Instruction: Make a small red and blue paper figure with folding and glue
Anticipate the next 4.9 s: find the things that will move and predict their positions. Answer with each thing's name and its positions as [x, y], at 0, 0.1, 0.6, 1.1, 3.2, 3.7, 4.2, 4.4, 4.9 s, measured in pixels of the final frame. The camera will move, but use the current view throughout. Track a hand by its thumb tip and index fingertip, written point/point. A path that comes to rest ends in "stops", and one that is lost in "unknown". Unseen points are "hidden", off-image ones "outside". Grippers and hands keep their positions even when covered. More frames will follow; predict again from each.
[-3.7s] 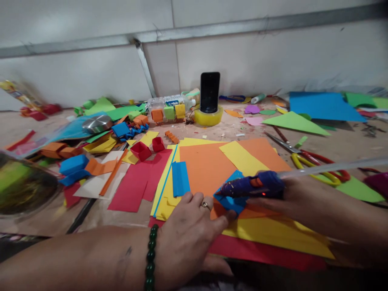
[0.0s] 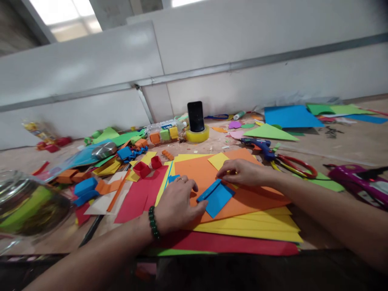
left hand: [204, 200]/[197, 194] [205, 201]/[197, 196] [198, 201]/[198, 197] [200, 202]/[198, 198] [200, 227]/[205, 211] [202, 227]/[215, 209] [190, 218]/[198, 215] [201, 211]/[211, 207] [200, 215]/[207, 212]
right hand: [222, 178]/[218, 179] [222, 175]/[218, 179] [226, 182]/[220, 180] [227, 184]/[224, 184] [235, 202]/[231, 207] unknown

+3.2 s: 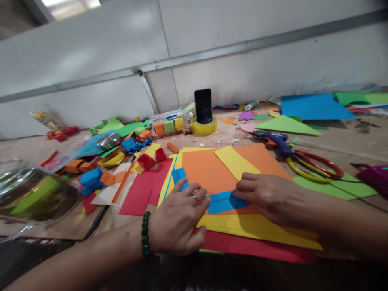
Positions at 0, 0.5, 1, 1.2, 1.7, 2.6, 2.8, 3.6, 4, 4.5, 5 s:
folded blue paper piece: [226, 202] [227, 202] [223, 200] [222, 201] [222, 201] [225, 201] [228, 201] [207, 154] [207, 148] [223, 170] [221, 164]
left hand: [206, 224]/[211, 208] [208, 225]/[223, 207] [196, 215]/[204, 211] [207, 208]/[218, 204] [206, 212]/[213, 209] [223, 174]/[217, 172] [229, 197]/[224, 194] [203, 158]/[203, 152] [205, 149]/[196, 152] [221, 157]/[212, 168] [218, 158]/[212, 169]

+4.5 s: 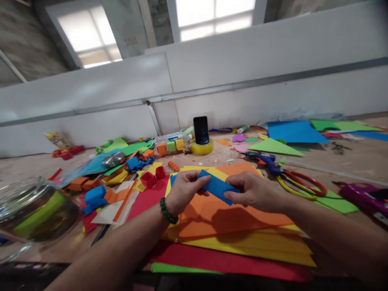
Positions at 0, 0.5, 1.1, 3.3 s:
folded blue paper piece: [218, 187] [216, 181] [204, 170] [205, 176]
left hand: [215, 174]/[209, 185] [213, 175]/[209, 186] [214, 179]/[206, 182] [218, 181]/[220, 185]
right hand: [225, 195]/[231, 199] [221, 188]/[228, 194] [246, 171]/[247, 176] unknown

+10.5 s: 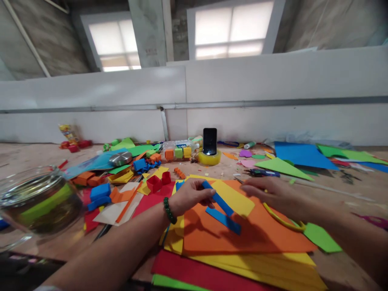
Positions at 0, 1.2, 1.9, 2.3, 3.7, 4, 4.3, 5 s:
folded blue paper piece: [218, 199] [208, 188] [229, 191] [223, 206] [217, 205] [218, 212] stops
scissors with red and yellow handles: [267, 205] [287, 205] [287, 205] [287, 205] [266, 202] [264, 214] [266, 216] [272, 194]
left hand: [222, 190]/[213, 196] [218, 179]/[217, 187] [211, 175]/[204, 189] [233, 204]/[228, 210] [231, 194]/[229, 201] [235, 201]/[234, 207] [236, 202]/[235, 209] [230, 197]/[228, 198]
right hand: [236, 193]/[239, 200] [228, 191]/[230, 205] [240, 176]/[243, 183] [233, 189]/[230, 194] [255, 233]/[244, 196] [255, 254]/[240, 204] [254, 255]/[241, 210] [269, 196]/[247, 195]

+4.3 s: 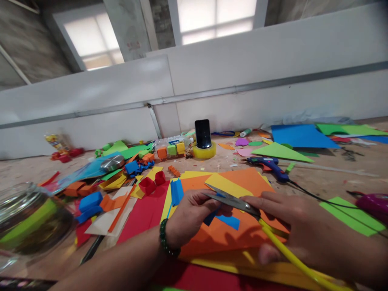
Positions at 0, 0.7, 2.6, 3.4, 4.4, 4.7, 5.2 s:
folded blue paper piece: [211, 214] [212, 213] [205, 199] [204, 206] [207, 203] [203, 201] [204, 207]
scissors with red and yellow handles: [258, 217] [266, 188] [250, 187] [245, 205] [251, 197] [255, 177] [243, 204]
left hand: [229, 200]/[230, 206] [222, 194]/[222, 194] [213, 183]/[216, 186] [219, 188]/[221, 194] [216, 187]/[219, 192] [213, 184]/[212, 185] [217, 188]/[216, 189]
right hand: [254, 253]/[237, 204] [265, 187]/[244, 187] [250, 204]/[237, 175] [238, 233]/[234, 198] [242, 200]/[242, 186] [250, 188]/[242, 165] [244, 232]/[233, 199]

